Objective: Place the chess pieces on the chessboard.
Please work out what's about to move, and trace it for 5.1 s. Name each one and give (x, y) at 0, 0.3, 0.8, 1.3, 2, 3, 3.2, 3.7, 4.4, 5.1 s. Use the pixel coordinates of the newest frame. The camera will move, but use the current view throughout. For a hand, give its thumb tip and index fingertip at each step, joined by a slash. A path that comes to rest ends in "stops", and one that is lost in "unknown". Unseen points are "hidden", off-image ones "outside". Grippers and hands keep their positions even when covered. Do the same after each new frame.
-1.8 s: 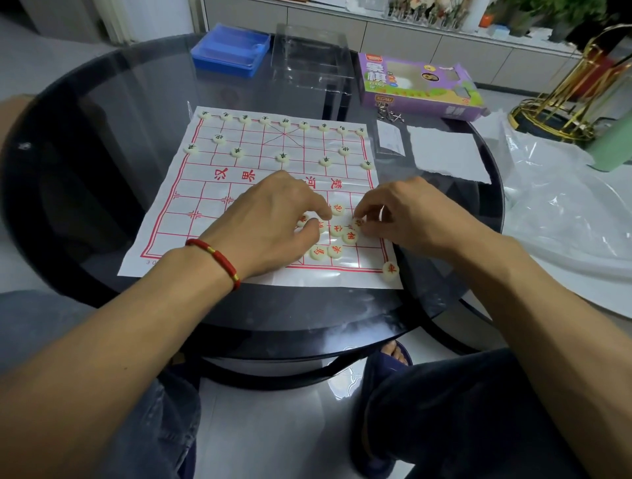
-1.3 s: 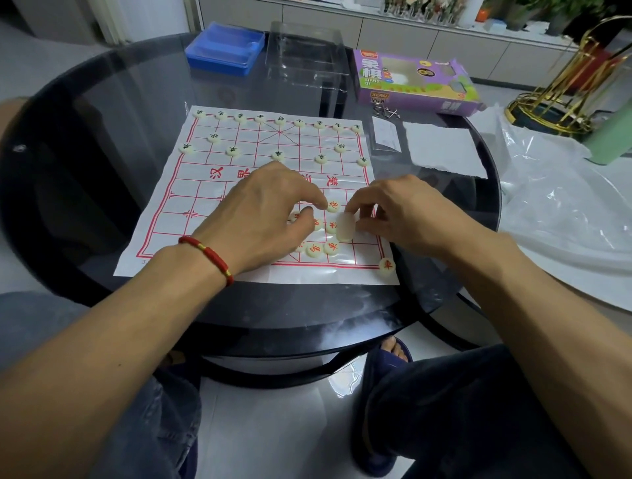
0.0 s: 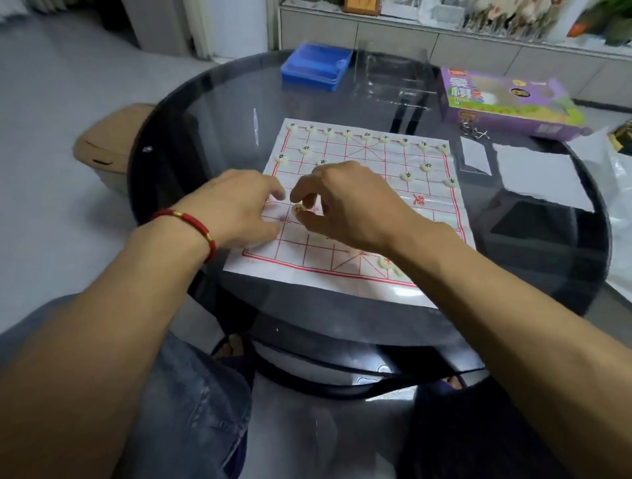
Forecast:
round red cannon chess piece: (299, 209) (290, 216) (288, 218) stops
round red soldier chess piece: hidden hidden hidden (318, 224) (300, 197) (269, 201) stops
round red soldier chess piece: hidden hidden hidden hidden (332, 236) (332, 235) (330, 231) (325, 221) (318, 209) (316, 205)
left hand: (281, 227)/(285, 191) (274, 244)/(270, 202) (273, 243)/(271, 194) (274, 228)/(283, 190) (297, 196)/(296, 178) (270, 204)/(277, 181) (271, 207)/(278, 185) (274, 204)/(275, 191) (267, 202)/(276, 181) (275, 201)/(275, 187)
right hand: (296, 205)/(286, 190) (285, 213)/(280, 203) (283, 209)/(279, 192) (311, 227)/(301, 215) (288, 205)/(292, 172) (336, 233)/(320, 221) (329, 216)/(320, 209) (333, 243)/(320, 232) (332, 191)/(316, 183) (316, 204)/(312, 192)

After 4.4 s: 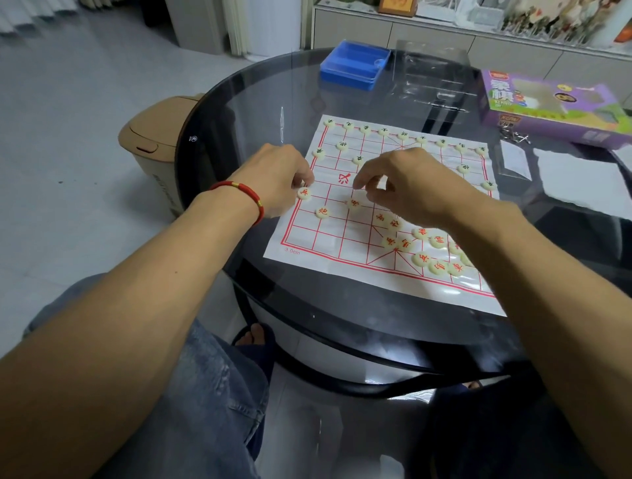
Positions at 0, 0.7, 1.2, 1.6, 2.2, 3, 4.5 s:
round red soldier chess piece: (381, 218) (381, 218) (381, 218) (380, 215) (403, 205) (401, 210) (399, 212)
round red soldier chess piece: (390, 241) (390, 241) (390, 241) (390, 241) (390, 241) (390, 241) (453, 222)
left hand: (304, 195)/(313, 175) (312, 193)/(312, 180) (312, 195)/(311, 185) (307, 192)/(312, 174) (310, 194)/(314, 174) (316, 190)/(317, 170) (323, 180)/(331, 161)
right hand: (369, 187)/(353, 178) (352, 199)/(348, 187) (398, 195)/(388, 188) (378, 210)/(371, 197) (408, 194)/(400, 185) (406, 203)/(397, 196) (461, 209)/(448, 197)

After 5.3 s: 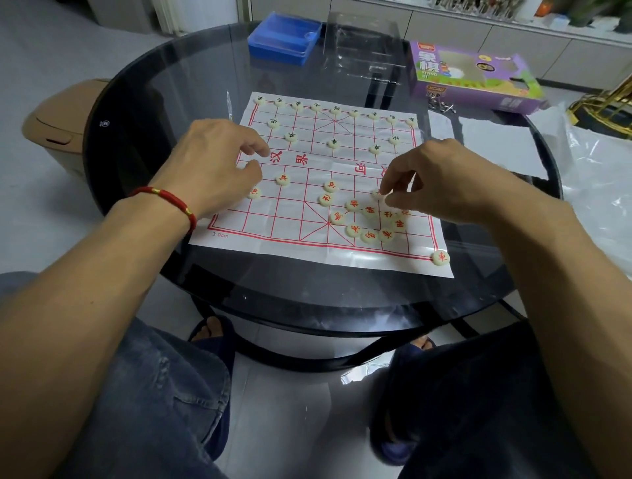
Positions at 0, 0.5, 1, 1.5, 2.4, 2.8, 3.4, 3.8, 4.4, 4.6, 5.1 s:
round red soldier chess piece: (354, 230) (354, 230) (412, 173) (426, 198) (428, 198) hidden hidden hidden (425, 197) stops
round red advisor chess piece: (325, 198) (325, 198) (325, 198) (325, 198) (325, 198) (325, 198) (327, 198) (313, 206) (302, 236) stops
left hand: (261, 155)/(269, 139) (332, 196)/(345, 187) (330, 192)/(343, 182) (334, 191)/(345, 182) (331, 190)/(342, 180) (304, 165)/(314, 156) (250, 163)/(265, 150) (258, 169)/(272, 158) (267, 170)/(279, 158) (267, 172)/(278, 160) (310, 245)/(317, 224)
right hand: (388, 195)/(379, 185) (365, 219)/(362, 206) (407, 174)/(413, 168) (420, 197)/(435, 193) (425, 196)/(424, 179) (408, 213)/(397, 196) (328, 188)/(320, 175) (315, 201)/(306, 192) (306, 236)/(282, 213) (306, 236)/(282, 213) (351, 209)/(340, 192)

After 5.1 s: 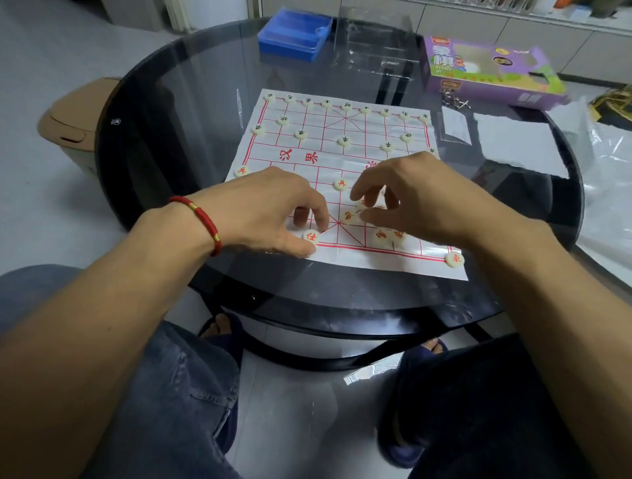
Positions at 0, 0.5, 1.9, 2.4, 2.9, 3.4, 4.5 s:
round red horse chess piece: (349, 215) (348, 216) (426, 255) stops
round red chariot chess piece: (397, 236) (397, 236) (397, 236) (397, 236) (402, 222) (294, 204) (220, 229)
left hand: (320, 246)/(328, 224) (318, 243)/(320, 228) (347, 222)/(350, 210) (343, 219)/(347, 210) (312, 197)/(315, 187) (297, 207)/(296, 202) (219, 208)/(215, 207)
right hand: (362, 209)/(351, 191) (351, 214)/(339, 200) (426, 258)/(419, 242) (417, 245)/(413, 227) (398, 226)/(396, 213) (284, 208)/(296, 193) (337, 187)/(330, 183)

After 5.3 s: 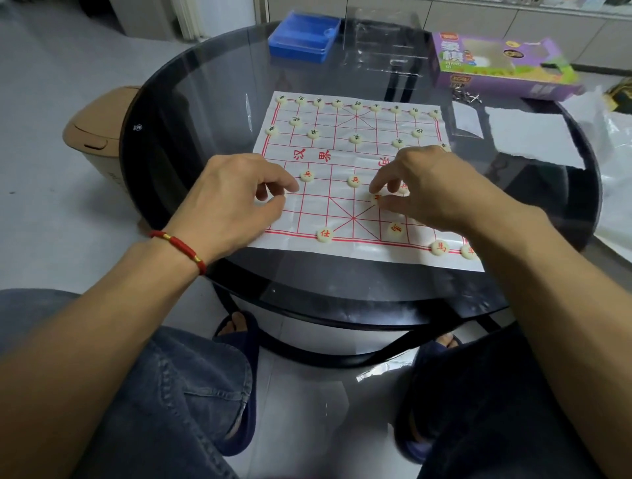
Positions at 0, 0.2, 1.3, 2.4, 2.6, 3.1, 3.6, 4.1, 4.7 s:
round red elephant chess piece: (377, 198) (377, 196) (409, 242) hidden hidden (410, 242) stops
round red horse chess piece: (396, 229) (396, 229) (396, 229) (389, 226) (384, 230) (381, 205) (268, 219) (267, 226) (267, 228)
left hand: (285, 195)/(294, 180) (284, 198)/(291, 182) (297, 195)/(306, 184) (294, 193)/(306, 184) (295, 192)/(306, 181) (285, 181)/(294, 170) (236, 153)/(250, 150) (240, 153)/(253, 151) (281, 183)/(294, 172)
right hand: (378, 196)/(366, 182) (377, 193)/(370, 181) (413, 230)/(414, 222) (382, 225)/(373, 212) (384, 230)/(371, 209) (380, 208)/(370, 193) (268, 220)/(257, 205) (266, 223)/(256, 208) (424, 211)/(432, 201)

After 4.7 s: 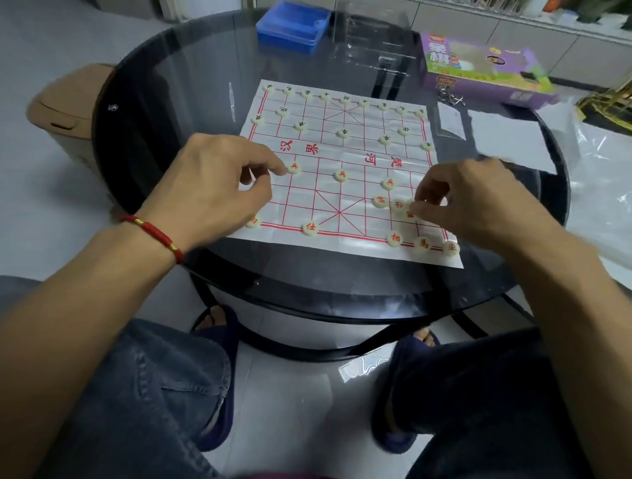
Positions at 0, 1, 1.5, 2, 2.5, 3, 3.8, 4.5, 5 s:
round red elephant chess piece: (410, 214) (370, 226) (281, 218) stops
round red general chess piece: (381, 201) hidden hidden hidden (378, 197) (370, 207) (342, 227) (337, 231) (337, 231)
round red advisor chess piece: (399, 205) (399, 205) (399, 205) (399, 205) (399, 205) (399, 205) (399, 205) (399, 205) (383, 205)
left hand: (267, 173)/(281, 163) (279, 172)/(291, 163) (246, 160)/(258, 154) (240, 160)/(252, 153) (254, 166)/(264, 156) (257, 168)/(267, 157) (260, 169)/(269, 156) (259, 169)/(268, 158) (263, 173)/(273, 164)
right hand: (409, 207)/(417, 199) (367, 229)/(358, 210) (277, 215)/(266, 198) (286, 208)/(286, 187) (379, 193)/(364, 185) (366, 205)/(351, 193) (332, 229)/(341, 219) (410, 184)/(403, 171) (381, 207)/(371, 190)

